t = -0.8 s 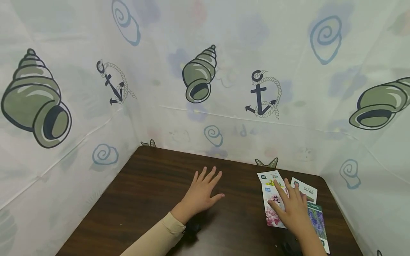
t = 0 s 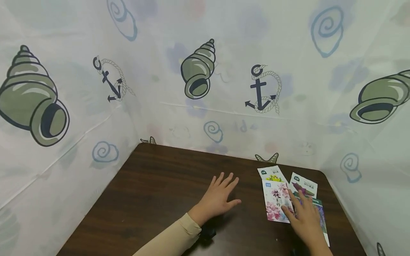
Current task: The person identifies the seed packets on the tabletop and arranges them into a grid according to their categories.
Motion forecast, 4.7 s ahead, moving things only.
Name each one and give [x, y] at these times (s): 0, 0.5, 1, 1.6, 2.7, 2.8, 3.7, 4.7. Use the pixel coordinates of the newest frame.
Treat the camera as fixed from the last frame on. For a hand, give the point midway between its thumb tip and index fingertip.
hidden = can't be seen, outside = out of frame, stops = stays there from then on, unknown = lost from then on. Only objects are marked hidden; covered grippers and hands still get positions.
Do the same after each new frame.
pink cherry blossom packet: [277, 201] [277, 201] [277, 201] [277, 201] [276, 201] [276, 201] [263, 202] [243, 192]
left hand: [234, 189] [246, 193] [254, 192] [267, 199] [267, 209] [266, 209] [257, 209] [241, 196]
right hand: [279, 197] [285, 200] [286, 200] [288, 201] [288, 203] stops

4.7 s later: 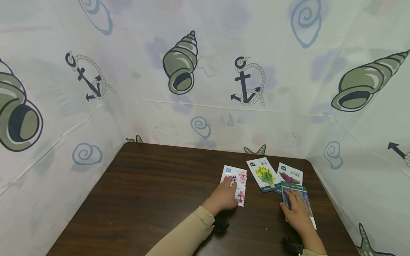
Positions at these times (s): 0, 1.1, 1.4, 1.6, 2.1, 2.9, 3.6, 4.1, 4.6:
pink cherry blossom packet: [233, 186] [217, 179] [211, 178] [208, 177] [204, 176] [195, 171] [194, 171] [190, 169] [185, 166]
left hand: [231, 190] [220, 184] [214, 183] [210, 181] [206, 180] [198, 176] [198, 175] [194, 173] [188, 170]
right hand: [277, 196] [278, 198] [278, 197] [279, 197] [282, 197] [287, 199] stops

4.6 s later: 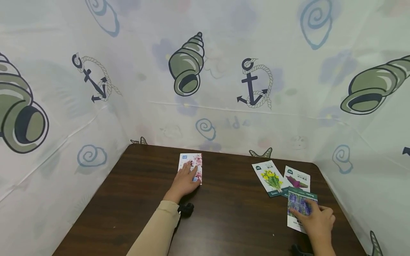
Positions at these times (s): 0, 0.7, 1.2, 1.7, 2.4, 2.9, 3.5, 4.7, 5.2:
lavender seed packet: [303, 211] [300, 210] [296, 210] [286, 209] [272, 208] [266, 205] [259, 205] [249, 197] [244, 189]
right hand: [293, 205] [290, 204] [286, 204] [278, 207] [264, 209] [259, 208] [250, 212] [239, 204] [234, 196]

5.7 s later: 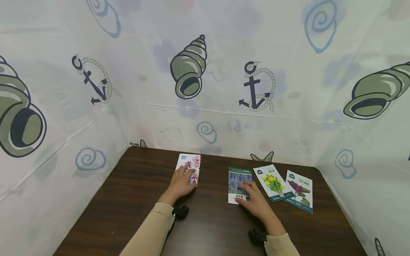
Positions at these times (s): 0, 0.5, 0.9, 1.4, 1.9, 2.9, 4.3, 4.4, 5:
lavender seed packet: [241, 186] [237, 180] [235, 178] [233, 177] [231, 174] stops
right hand: [231, 192] [228, 185] [226, 184] [226, 186] [225, 184] [225, 184] [234, 176] [236, 174] [259, 174]

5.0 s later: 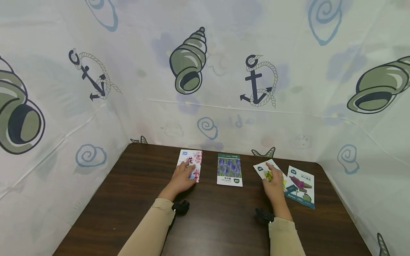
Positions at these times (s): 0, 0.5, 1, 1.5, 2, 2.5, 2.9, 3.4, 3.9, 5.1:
yellow flower seed packet: [274, 178] [274, 178] [270, 177] [268, 179] [267, 179] [268, 180] [266, 181] [266, 183] [266, 187] [265, 200]
right hand: [260, 171] [262, 175] [258, 177] [254, 177] [255, 177] [255, 177] [254, 178] [253, 180] [255, 184] [253, 197]

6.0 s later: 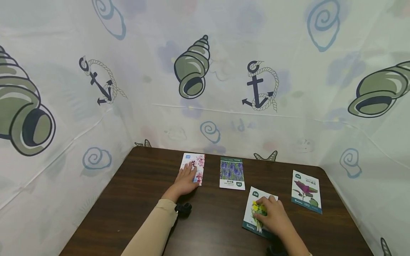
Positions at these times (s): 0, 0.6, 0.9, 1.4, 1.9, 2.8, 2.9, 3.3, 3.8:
yellow flower seed packet: [260, 212] [256, 216] [254, 217] [244, 218] [236, 218] [217, 216] [216, 216] [208, 215] [200, 217]
right hand: [249, 209] [244, 214] [241, 215] [231, 216] [224, 216] [209, 213] [208, 214] [199, 212] [191, 215]

